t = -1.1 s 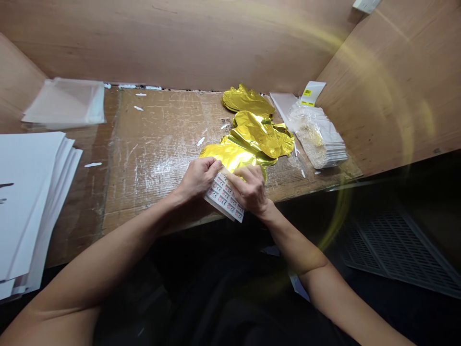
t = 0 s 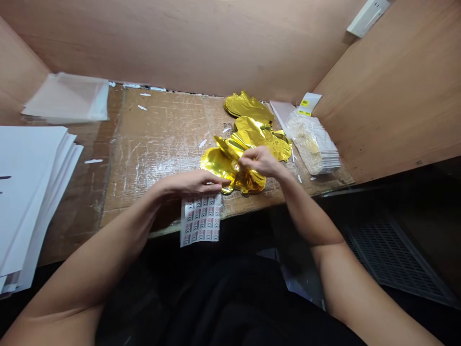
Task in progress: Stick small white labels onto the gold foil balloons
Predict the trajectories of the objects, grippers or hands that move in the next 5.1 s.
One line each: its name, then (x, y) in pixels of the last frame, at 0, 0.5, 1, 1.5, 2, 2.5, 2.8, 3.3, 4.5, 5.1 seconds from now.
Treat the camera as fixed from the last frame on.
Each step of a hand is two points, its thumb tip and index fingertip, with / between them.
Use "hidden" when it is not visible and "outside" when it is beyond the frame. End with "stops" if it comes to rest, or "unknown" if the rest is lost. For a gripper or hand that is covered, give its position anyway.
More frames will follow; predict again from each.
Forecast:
sheet of small white labels: (200, 217) (220, 190) (219, 190) (200, 209) (202, 216) (218, 180) (218, 183) (204, 208) (220, 188) (216, 182)
gold foil balloon: (236, 158) (259, 136) (259, 136) (259, 136) (259, 136) hidden hidden hidden hidden hidden
gold foil balloon: hidden (237, 159) (237, 159) (237, 159) (232, 162) (260, 135) (260, 135) (260, 135) hidden hidden
left hand: (224, 189)/(226, 189) (222, 157)/(214, 166) (222, 157)/(214, 167) (218, 179)/(220, 180) (223, 187)/(231, 186) (215, 149)/(209, 160) (217, 150)/(208, 162) (219, 177)/(226, 176) (218, 161)/(211, 171) (214, 149)/(206, 161)
right hand: (244, 152)/(250, 161) (234, 177)/(228, 176) (236, 176)/(233, 178) (231, 171)/(237, 174) (236, 157)/(240, 164) (244, 165)/(241, 163) (238, 181)/(231, 179) (231, 172)/(235, 176) (287, 121)/(282, 125) (242, 187)/(237, 186)

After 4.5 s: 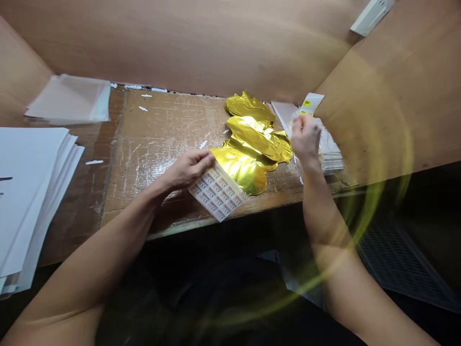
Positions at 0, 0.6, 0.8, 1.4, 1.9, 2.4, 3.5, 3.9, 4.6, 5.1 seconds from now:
sheet of small white labels: (218, 191) (214, 185) (209, 189) (199, 211) (210, 217) (222, 192) (219, 187) stops
gold foil balloon: (240, 167) (240, 167) (240, 167) (240, 167) (241, 156) (250, 138) stops
left hand: (216, 163)/(209, 173) (211, 152)/(203, 163) (213, 161)/(205, 170) (215, 181)/(222, 178) (225, 189)/(230, 189) (224, 165)/(213, 177) (221, 175)/(222, 176) (221, 175)/(225, 173) (223, 174)/(221, 176) (218, 174)/(215, 177)
right hand: (286, 123)/(281, 126) (241, 190)/(236, 189) (249, 167)/(247, 169) (236, 174)/(243, 177) (252, 140)/(256, 148) (224, 171)/(224, 175) (226, 167)/(225, 168) (226, 171)/(222, 170) (226, 172)/(220, 168) (226, 171)/(227, 177)

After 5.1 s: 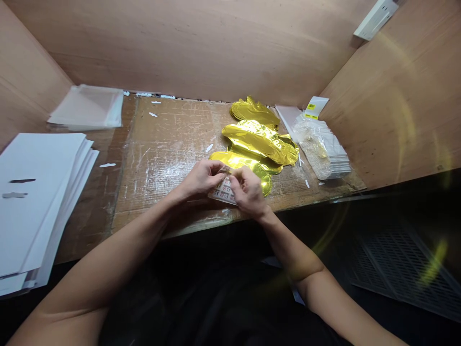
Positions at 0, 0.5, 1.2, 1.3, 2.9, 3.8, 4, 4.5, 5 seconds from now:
sheet of small white labels: (225, 188) (220, 194) (222, 194) (222, 194) (229, 190) (230, 190) (230, 190) (233, 189) (234, 191)
left hand: (227, 176)/(223, 179) (223, 173)/(215, 176) (223, 179)/(222, 179) (221, 179)/(221, 180) (226, 179)/(223, 179) (230, 162)/(217, 169) (229, 157)/(213, 173) (231, 161)/(216, 170) (235, 167)/(226, 170)
right hand: (234, 173)/(235, 179) (226, 171)/(224, 169) (223, 169)/(223, 173) (224, 172)/(224, 175) unknown

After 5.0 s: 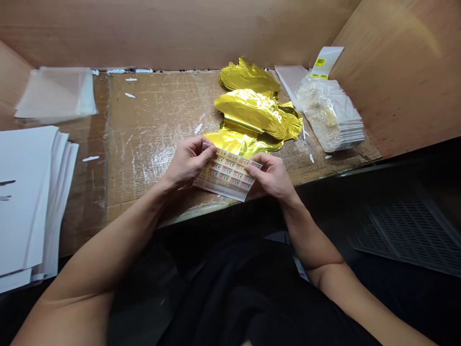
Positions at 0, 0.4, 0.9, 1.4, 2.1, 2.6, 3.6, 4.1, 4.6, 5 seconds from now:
sheet of small white labels: (226, 175) (226, 177) (226, 180) (222, 180) (218, 178) (195, 205) (200, 205) (216, 188) (213, 189) (203, 202)
gold foil balloon: (235, 143) (235, 143) (235, 143) (235, 143) (235, 143) (235, 143) (243, 113) (255, 113) stops
left hand: (223, 149)/(215, 153) (215, 145)/(214, 152) (218, 146)/(216, 156) (216, 144)/(212, 158) (213, 141)/(208, 156) (214, 170)/(210, 174) (217, 175)/(216, 179) (215, 154)/(208, 166) (208, 165)/(211, 168) (204, 173)/(207, 177)
right hand: (244, 168)/(249, 166) (244, 166)/(250, 168) (235, 160)/(242, 168) (235, 158)/(236, 165) (232, 166)/(229, 166) (229, 163)/(244, 166) (257, 119)/(261, 126) (215, 157)/(216, 160) (226, 155)/(231, 161) (234, 161)/(247, 163)

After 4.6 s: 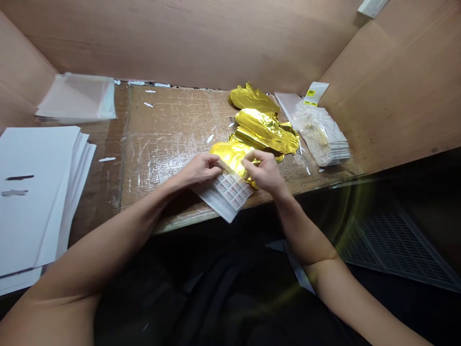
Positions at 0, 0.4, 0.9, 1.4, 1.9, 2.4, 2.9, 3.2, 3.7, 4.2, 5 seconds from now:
sheet of small white labels: (223, 193) (213, 206) (218, 212) (226, 191) (225, 188) (220, 199) (218, 202) (221, 215) (225, 181) (222, 184) (216, 201)
gold foil balloon: (236, 158) (236, 158) (238, 157) (259, 128) (259, 128) (259, 128) (259, 128) (259, 128) hidden hidden hidden
gold foil balloon: hidden hidden hidden (237, 154) (237, 154) (237, 154) (237, 154) (237, 156) (264, 125) stops
left hand: (221, 172)/(222, 174) (216, 179)/(218, 183) (222, 183)/(225, 188) (224, 166)/(221, 172) (227, 161)/(218, 169) (224, 169)/(221, 175) (224, 171)/(226, 175) (232, 182)/(234, 184) (220, 155)/(212, 166) (220, 156)/(213, 166) (220, 168)/(225, 169)
right hand: (239, 162)/(242, 168) (242, 169)/(253, 172) (243, 156)/(250, 163) (236, 162)/(236, 166) (232, 165)/(230, 165) (242, 164)/(244, 169) (239, 169)/(246, 171) (246, 152)/(251, 157) (245, 172)/(240, 172) (244, 179)/(236, 176) (239, 168)/(241, 172)

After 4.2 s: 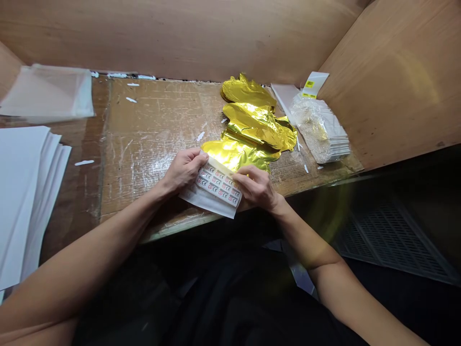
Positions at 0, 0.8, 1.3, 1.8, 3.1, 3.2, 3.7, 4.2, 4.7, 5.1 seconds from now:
sheet of small white labels: (213, 187) (208, 205) (207, 205) (216, 199) (212, 185) (212, 185) (211, 187) (218, 187) stops
gold foil balloon: (234, 156) (234, 156) (229, 158) (258, 124) stops
left hand: (210, 157)/(203, 167) (211, 169)/(218, 169) (212, 171)/(220, 169) (213, 167)/(220, 169) (203, 155)/(193, 166) (203, 156)/(195, 166) (205, 156)/(197, 166) (216, 166)/(209, 166) (219, 167)/(211, 167) (219, 168)/(212, 167)
right hand: (237, 181)/(229, 178) (232, 169)/(234, 173) (232, 171)/(239, 175) unknown

